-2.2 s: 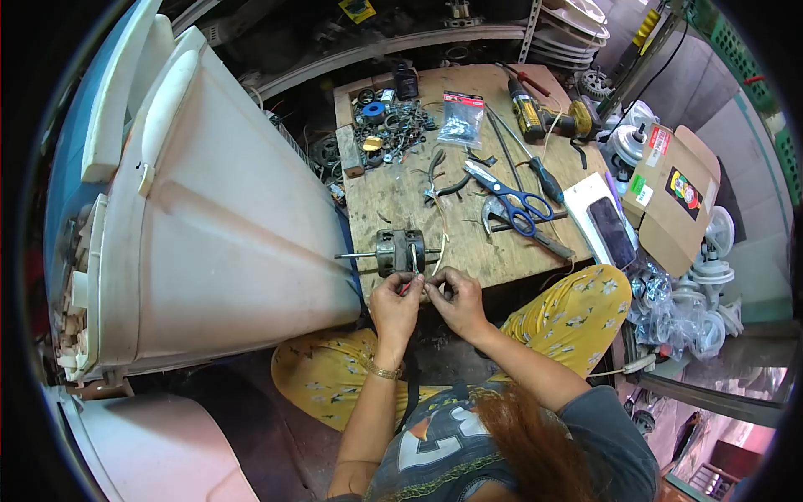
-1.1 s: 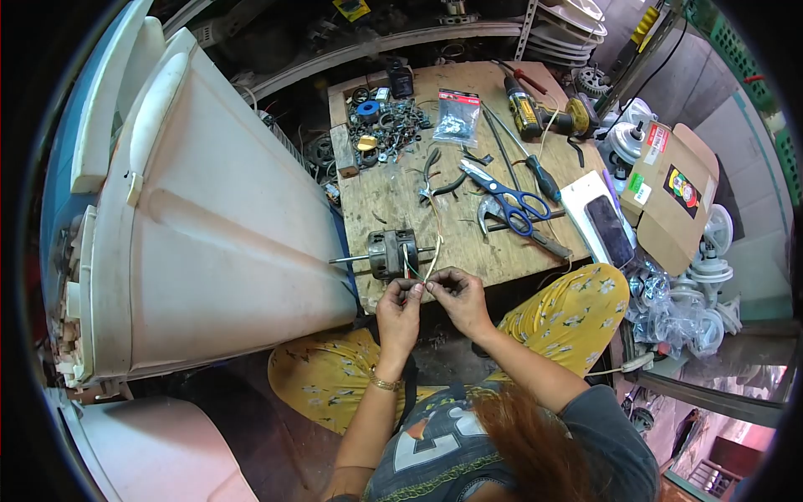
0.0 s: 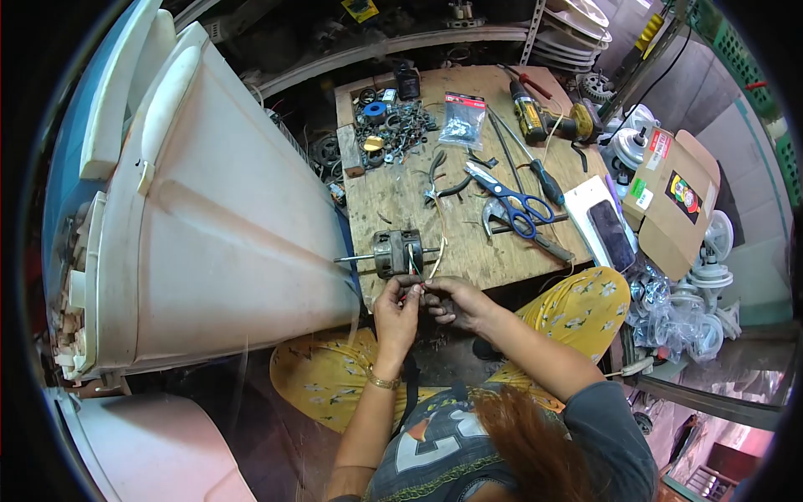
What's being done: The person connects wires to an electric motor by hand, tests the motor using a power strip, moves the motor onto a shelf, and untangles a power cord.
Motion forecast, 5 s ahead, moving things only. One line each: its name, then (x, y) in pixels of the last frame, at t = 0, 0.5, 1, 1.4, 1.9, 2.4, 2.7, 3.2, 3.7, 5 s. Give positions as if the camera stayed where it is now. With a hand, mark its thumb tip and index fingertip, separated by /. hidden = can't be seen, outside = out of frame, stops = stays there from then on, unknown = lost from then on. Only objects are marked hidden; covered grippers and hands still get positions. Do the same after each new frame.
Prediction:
left hand: (415, 287)/(417, 282) (418, 284)/(418, 279) (419, 284)/(419, 278) (418, 285)/(418, 280) (417, 284)/(417, 279) (417, 284)/(418, 278) (418, 284)/(418, 279) (415, 282)/(416, 279) (417, 283)/(411, 281) (398, 289)/(392, 273)
right hand: (426, 280)/(426, 289) (431, 284)/(432, 277) (432, 286)/(436, 273) (431, 284)/(432, 277) (426, 281)/(426, 277) (428, 283)/(428, 280) (426, 286)/(428, 280) (427, 277)/(425, 273) (427, 280)/(423, 278) (453, 226)/(445, 222)

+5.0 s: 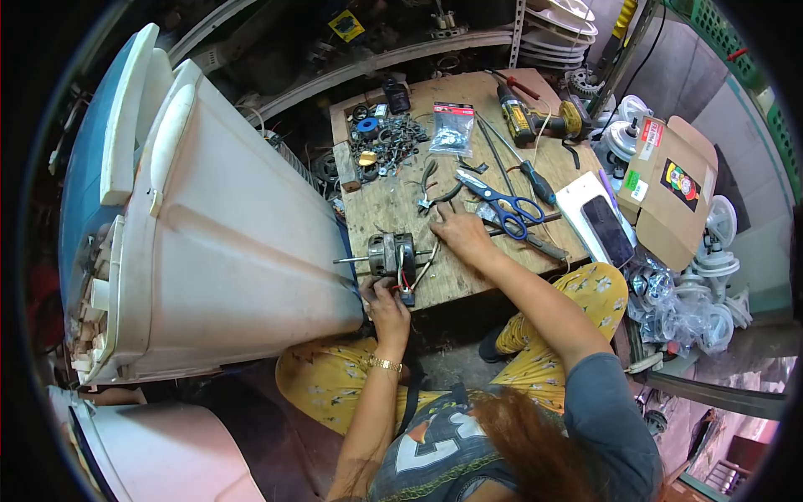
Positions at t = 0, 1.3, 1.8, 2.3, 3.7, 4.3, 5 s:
small electric motor: (391, 255) (392, 229) stops
sleeved motor wire bundle: (420, 275) (432, 309) (431, 316) (425, 327) (425, 312) stops
left hand: (395, 296)/(388, 280) (478, 321)/(476, 315) (471, 316)/(470, 315) (458, 312)/(454, 309) (480, 324)/(473, 322) stops
right hand: (445, 232)/(437, 229) (494, 316)/(493, 313) (490, 325)/(489, 327) (488, 347)/(488, 343) (497, 316)/(501, 309) (507, 317)/(506, 307) (492, 323)/(495, 318)

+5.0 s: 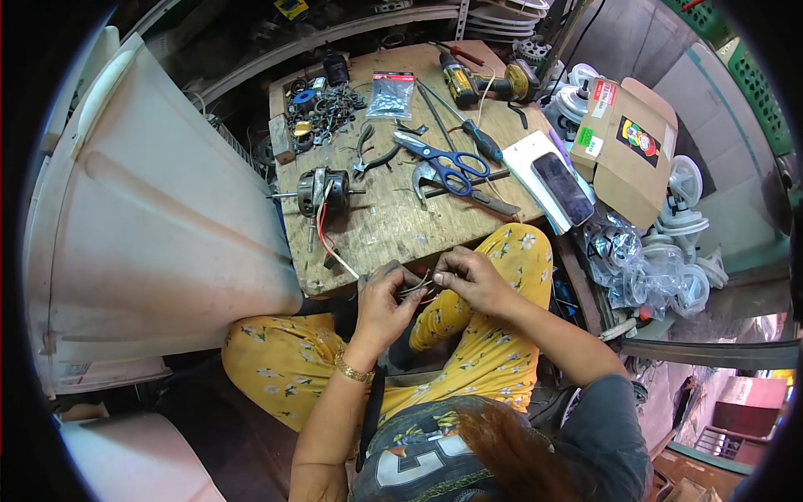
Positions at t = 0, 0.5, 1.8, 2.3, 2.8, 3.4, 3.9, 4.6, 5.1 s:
left hand: (420, 288)/(411, 286) (418, 288)/(415, 288) (424, 291)/(423, 285) (421, 288)/(422, 288) (415, 282)/(414, 277) (419, 280)/(417, 280) (414, 275)/(413, 270) (429, 289)/(423, 276) (430, 286)/(428, 280)
right hand: (437, 284)/(440, 279) (440, 283)/(439, 273) (438, 283)/(441, 272) (444, 281)/(438, 272) (439, 274)/(438, 272) (436, 276)/(436, 266) (440, 301)/(434, 286) (447, 281)/(447, 275) (455, 290)/(452, 271)

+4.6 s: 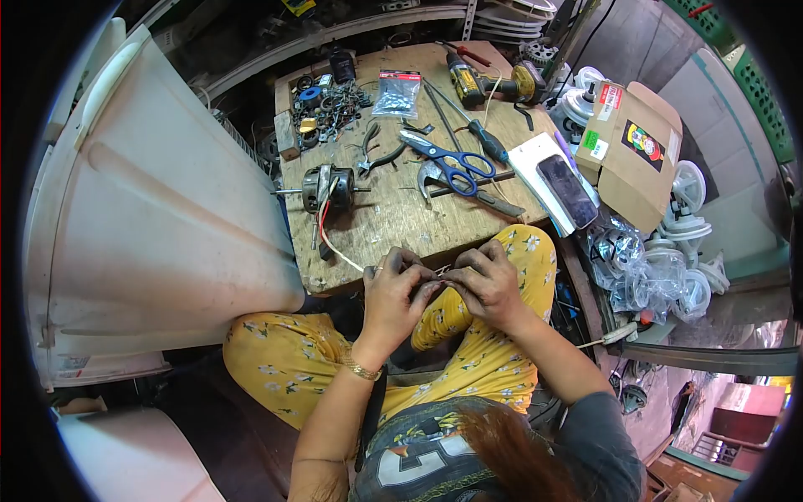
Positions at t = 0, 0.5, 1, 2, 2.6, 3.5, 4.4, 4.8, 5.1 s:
right hand: (451, 281)/(452, 275) (459, 289)/(456, 271) (451, 284)/(452, 289) (459, 286)/(463, 278) (451, 276)/(444, 262) (452, 283)/(449, 291) (453, 290)/(456, 280) (459, 277)/(451, 292) (443, 270)/(440, 269)

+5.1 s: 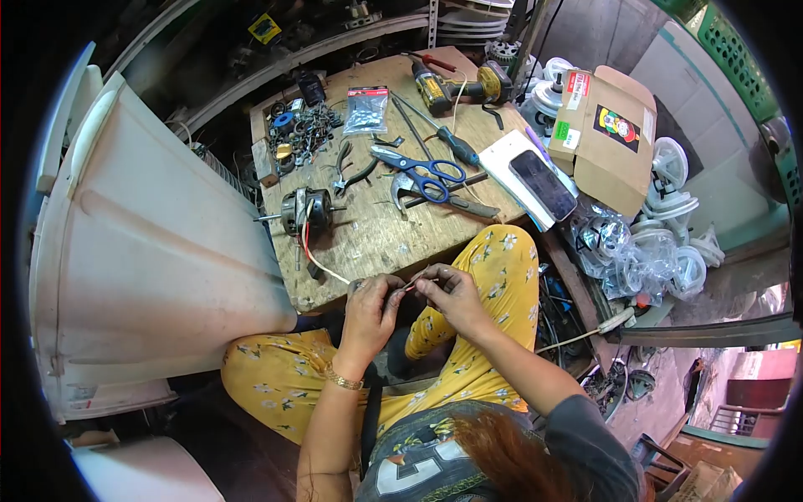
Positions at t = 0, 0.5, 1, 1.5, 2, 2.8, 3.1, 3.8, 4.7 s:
sleeved motor wire bundle: (346, 281) (345, 282) (345, 281) (341, 269) (339, 269) (333, 273) (337, 274) (306, 280) (311, 282)
white power strip: (616, 320) (616, 320) (616, 320) (616, 320) (616, 320) (618, 312) (631, 307) (424, 256) (414, 263)
left hand: (399, 292)/(396, 287) (389, 285)/(387, 281) (378, 278)/(379, 280) (371, 276)/(369, 274) (367, 279)/(364, 274) (363, 282)/(359, 278) (368, 279)/(364, 276) (362, 280)/(358, 277) (374, 282)/(367, 280)
right hand: (419, 278)/(417, 277) (414, 271)/(413, 272) (410, 282)/(406, 284) (390, 304)/(390, 301) (593, 295)/(603, 291) (608, 311)/(603, 319) (602, 315)/(608, 310) (455, 283)/(455, 246) (450, 287)/(445, 250)

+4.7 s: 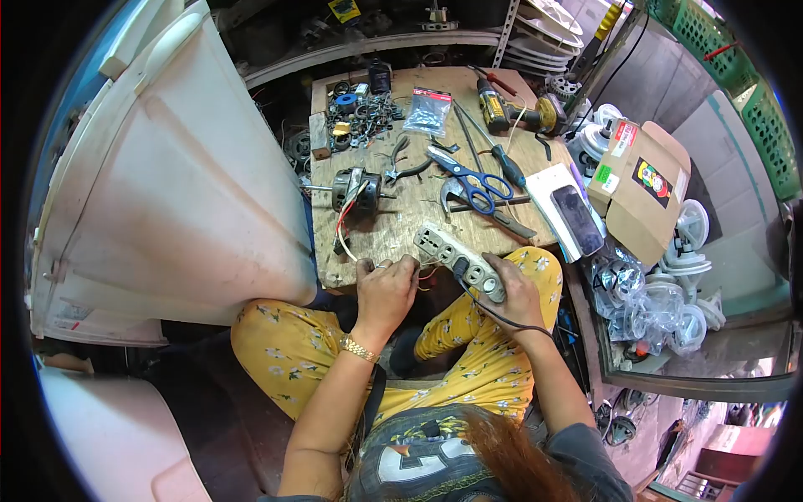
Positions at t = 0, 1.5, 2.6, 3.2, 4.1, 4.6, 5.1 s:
sleeved motor wire bundle: (354, 259) (362, 258) (375, 243) (381, 242) (365, 228) (378, 238) (384, 236)
left hand: (415, 272)/(410, 269) (422, 260)/(415, 258) (434, 234)/(435, 240) (444, 229)/(443, 238) (445, 197)/(446, 181) (441, 211)/(444, 215) (447, 208)/(453, 205)
right hand: (485, 292)/(489, 257) (479, 285)/(487, 255) (477, 337)/(468, 313) (488, 243)/(484, 226) (298, 175)/(308, 158) (313, 140)/(321, 127) (328, 139)/(332, 127)

